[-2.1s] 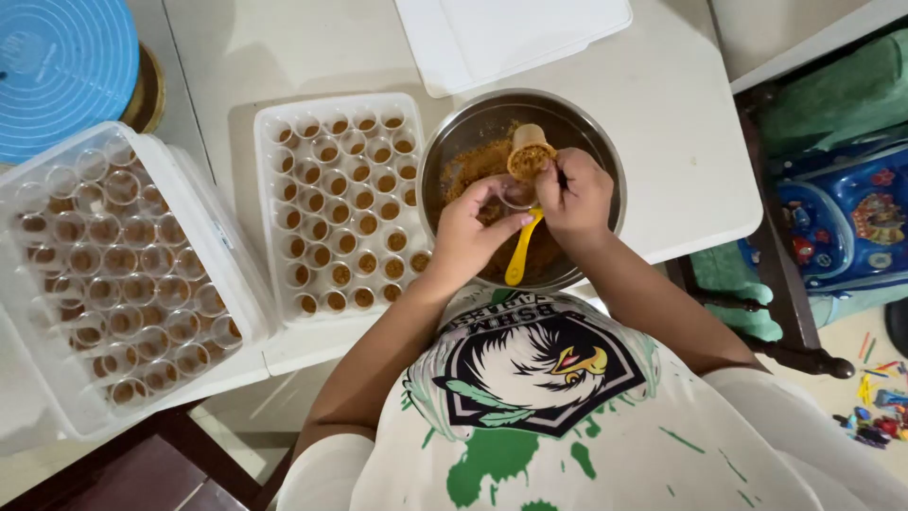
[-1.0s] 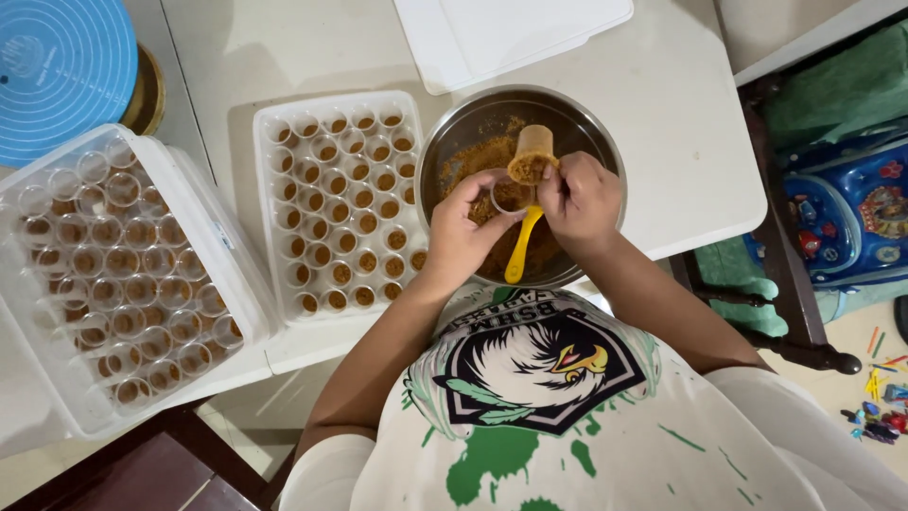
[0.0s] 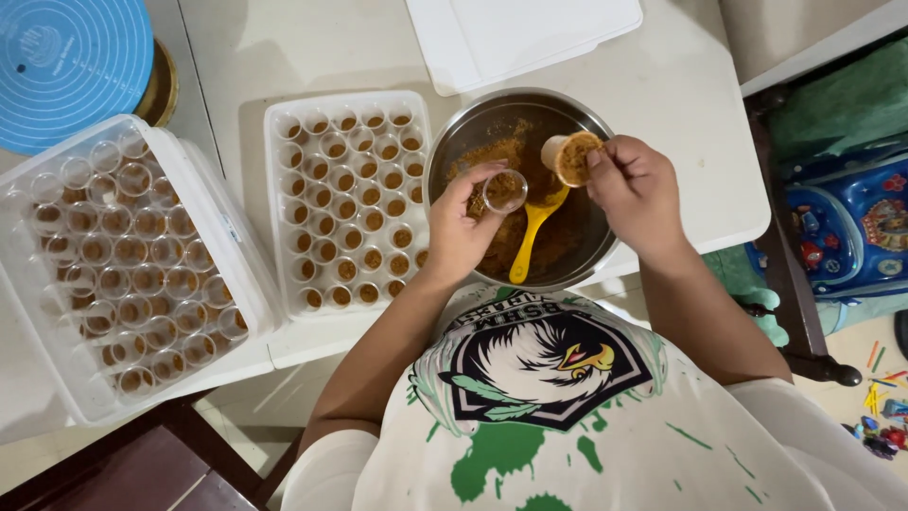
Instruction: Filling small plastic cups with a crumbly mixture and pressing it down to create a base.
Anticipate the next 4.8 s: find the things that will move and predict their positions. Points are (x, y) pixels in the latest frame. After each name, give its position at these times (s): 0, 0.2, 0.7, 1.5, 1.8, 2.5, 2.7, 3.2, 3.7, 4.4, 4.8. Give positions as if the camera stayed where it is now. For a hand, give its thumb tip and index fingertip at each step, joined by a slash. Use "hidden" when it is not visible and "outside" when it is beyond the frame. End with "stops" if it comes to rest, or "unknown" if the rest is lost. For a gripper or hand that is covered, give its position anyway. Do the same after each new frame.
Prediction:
translucent plastic scoop: (572, 158) (572, 149) (531, 178) (535, 149) (534, 152) (549, 156) (535, 160) (525, 197) (517, 207) (527, 189) (583, 159)
small clear plastic cup: (502, 192) (506, 192) (504, 192) (516, 199) (518, 198) (520, 197) (521, 201) (502, 201) (498, 211) (498, 198) (433, 195)
left hand: (512, 204)/(500, 168) (516, 205)/(502, 167) (512, 207)/(500, 174) (537, 219)/(521, 181) (537, 219)/(519, 180) (531, 217)/(515, 181) (535, 219)/(516, 183) (523, 211)/(510, 181) (509, 223)/(509, 187) (515, 218)/(502, 182) (453, 210)/(436, 174)
right hand: (595, 155)/(598, 177) (594, 150)/(599, 174) (552, 176)/(554, 194) (555, 159)/(567, 174) (553, 164)/(566, 175) (567, 168)/(579, 179) (553, 167)/(566, 179) (542, 196)/(549, 207) (525, 203)/(532, 202) (544, 184)/(547, 192) (606, 157)/(604, 172)

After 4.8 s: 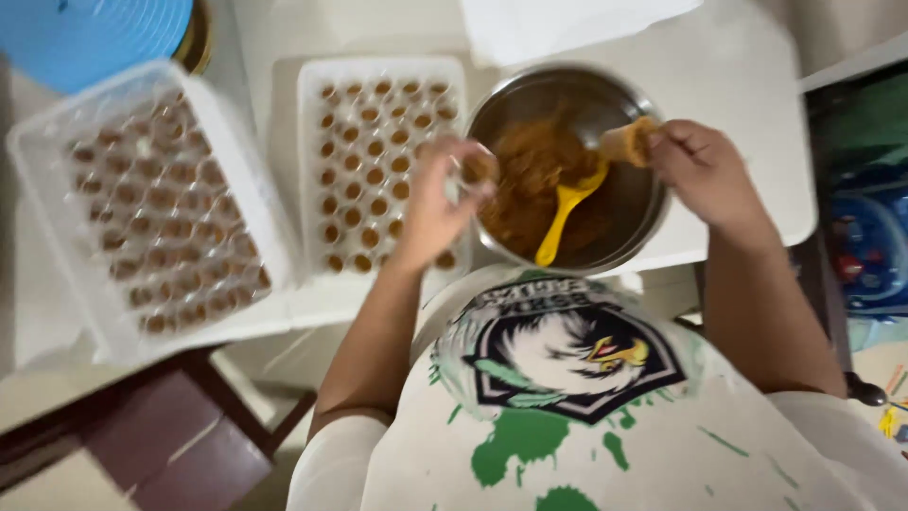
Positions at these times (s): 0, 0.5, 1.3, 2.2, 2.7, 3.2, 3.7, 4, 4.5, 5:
translucent plastic scoop: (630, 143) (615, 162) (617, 167) (578, 146) (590, 132) (591, 133) (595, 136) (594, 137) (599, 137) (605, 138)
small clear plastic cup: (477, 168) (445, 186) (455, 203) stops
small clear plastic cup: (400, 189) (399, 188) (398, 188) (468, 144) (572, 171) (578, 173) (576, 173) (579, 176) (583, 176) (574, 175)
left hand: (486, 187)/(472, 147) (456, 202)/(446, 165) (410, 212)/(407, 191) (474, 174)/(460, 131) (567, 203)/(569, 158) (568, 204)/(566, 156) (566, 200)/(565, 155) (571, 205)/(568, 158) (571, 204)/(571, 157) (566, 198)/(561, 154)
right hand: (655, 143)/(650, 160) (633, 160)/(634, 178) (636, 166)/(633, 179) (593, 149)/(597, 155) (604, 151)/(617, 160) (602, 155)/(618, 161) (608, 157)/(622, 164) (606, 157)/(621, 163) (608, 158)/(623, 166) (618, 152)/(633, 166)

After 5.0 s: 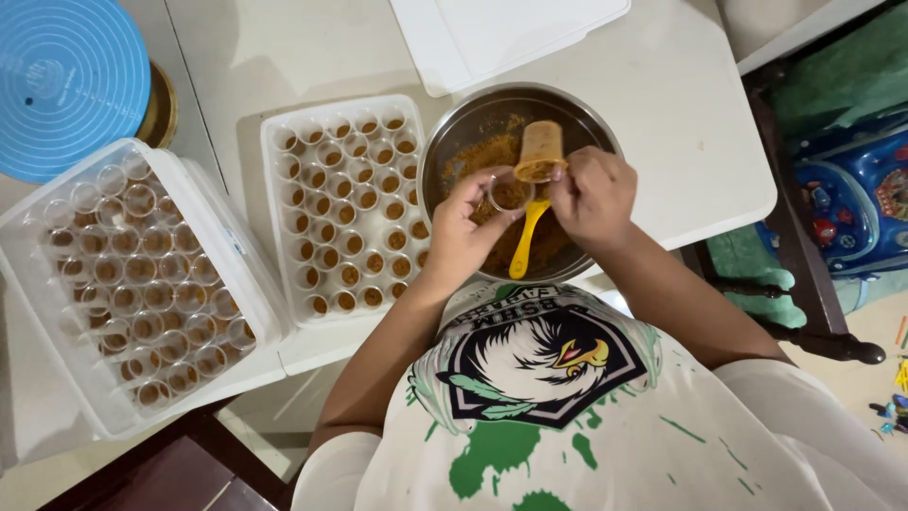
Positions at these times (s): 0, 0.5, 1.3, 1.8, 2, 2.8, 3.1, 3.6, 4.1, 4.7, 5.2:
translucent plastic scoop: (541, 152) (534, 146) (581, 140) (585, 144) (585, 143) (585, 147) stops
small clear plastic cup: (509, 192) (500, 191) (472, 178) (480, 181) (474, 177) (472, 172) (475, 173) (472, 176) (479, 181) (472, 179) (472, 168)
left hand: (518, 211)/(504, 172) (511, 211)/(496, 171) (460, 176)/(475, 157) (467, 185)/(484, 163) (459, 178)/(476, 156) (455, 182)/(474, 155) (452, 170)/(479, 155) (461, 172)/(477, 156) (465, 179)/(484, 162) (457, 172)/(482, 160) (487, 193)/(472, 153)
right hand: (556, 163)/(570, 173) (559, 149)/(565, 169) (601, 140)/(600, 162) (603, 146)/(599, 163) stops

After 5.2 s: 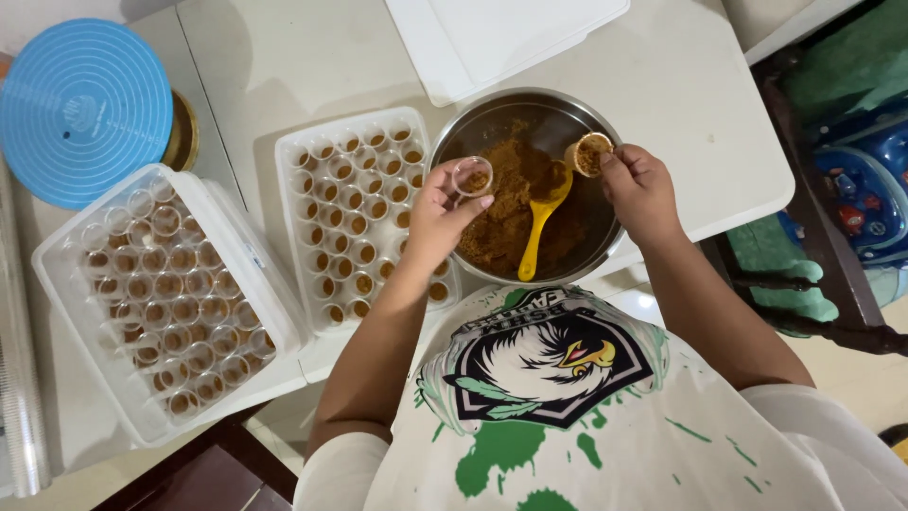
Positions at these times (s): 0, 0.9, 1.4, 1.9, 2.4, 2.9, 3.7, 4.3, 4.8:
translucent plastic scoop: (589, 155) (521, 216) (516, 216) (514, 232) (574, 170) (582, 201) (591, 201) (567, 194) (544, 163)
small clear plastic cup: (472, 177) (486, 229) (484, 233) (485, 243) (379, 226) (374, 241) (386, 238) stops
small clear plastic cup: (357, 224) (357, 224) (357, 224) (357, 224) (357, 224) (357, 224) (358, 230) (381, 226) (505, 203)
left hand: (487, 201)/(472, 163) (513, 243)/(507, 196) (507, 236)/(502, 195) (516, 261)/(518, 222) (412, 239)/(390, 208) (400, 254)/(384, 219) (371, 245)/(372, 243) (399, 226)/(389, 226) (531, 224)/(487, 151)
right hand: (605, 156)/(600, 171) (539, 212)/(544, 223) (529, 215)/(528, 223) (526, 227)/(531, 223) (602, 169)/(599, 181) (597, 200)/(599, 218) (607, 200)/(609, 219) (584, 193)/(583, 206) (561, 170)/(570, 177)

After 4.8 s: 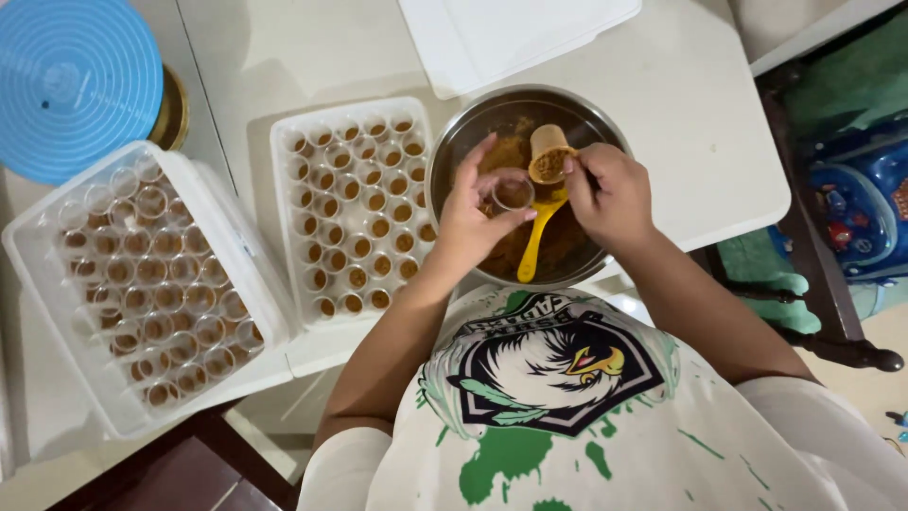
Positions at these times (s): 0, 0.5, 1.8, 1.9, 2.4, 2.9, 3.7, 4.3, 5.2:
translucent plastic scoop: (550, 153) (548, 154) (539, 161) (539, 156) (587, 140) (606, 151) (609, 159) (606, 159) (533, 206)
small clear plastic cup: (511, 192) (535, 190) (532, 197) (528, 196) (517, 179) (506, 178) (504, 183) (517, 177) (519, 209)
left hand: (535, 215)/(494, 138) (550, 219)/(515, 144) (549, 222)/(520, 154) (543, 220)/(516, 154) (524, 192)/(523, 140) (505, 186)/(520, 145) (487, 189)/(524, 160) (529, 204)/(501, 142) (537, 227)/(539, 169)
right hand: (568, 160)/(577, 168) (564, 167)/(579, 179) (558, 174)/(570, 179) (558, 165)/(573, 181) (606, 144)/(607, 169) (621, 155)/(619, 179) (623, 161)/(620, 180) (620, 161)/(620, 185) (541, 201)/(548, 202)

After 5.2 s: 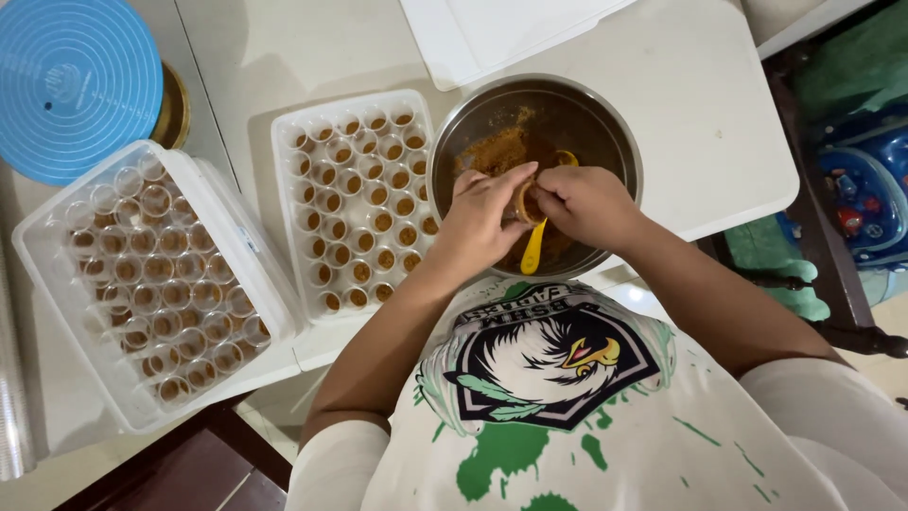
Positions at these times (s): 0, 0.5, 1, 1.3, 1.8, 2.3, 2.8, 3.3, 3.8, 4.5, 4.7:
translucent plastic scoop: (529, 202) (522, 214) (542, 168) (599, 156) (590, 181) (602, 182) (601, 183) (596, 180) (563, 179) (550, 166) (544, 174)
small clear plastic cup: (512, 206) (509, 215) (484, 189) (351, 200) (356, 214) stops
small clear plastic cup: (336, 229) (336, 229) (336, 229) (336, 229) (336, 229) (336, 229) (343, 232) (324, 219) (442, 192) (534, 197) (536, 204)
left hand: (533, 223)/(533, 165) (530, 241)/(534, 165) (502, 210)/(475, 150) (380, 203)/(339, 184) (374, 222)/(354, 191) (329, 241)/(336, 228) (363, 247)/(352, 240) (345, 230)/(336, 229) (460, 205)/(445, 189) (543, 221)/(519, 157) (547, 222)/(519, 157)
right hand: (537, 196)/(543, 197) (533, 214)/(539, 211) (571, 170)/(562, 180) (621, 157)/(615, 175) (607, 180)/(603, 197) (618, 182)/(618, 202) (618, 183)/(615, 198) (613, 178)/(612, 196) (580, 181)/(582, 193) (562, 180)/(577, 186) (560, 183)/(575, 187)

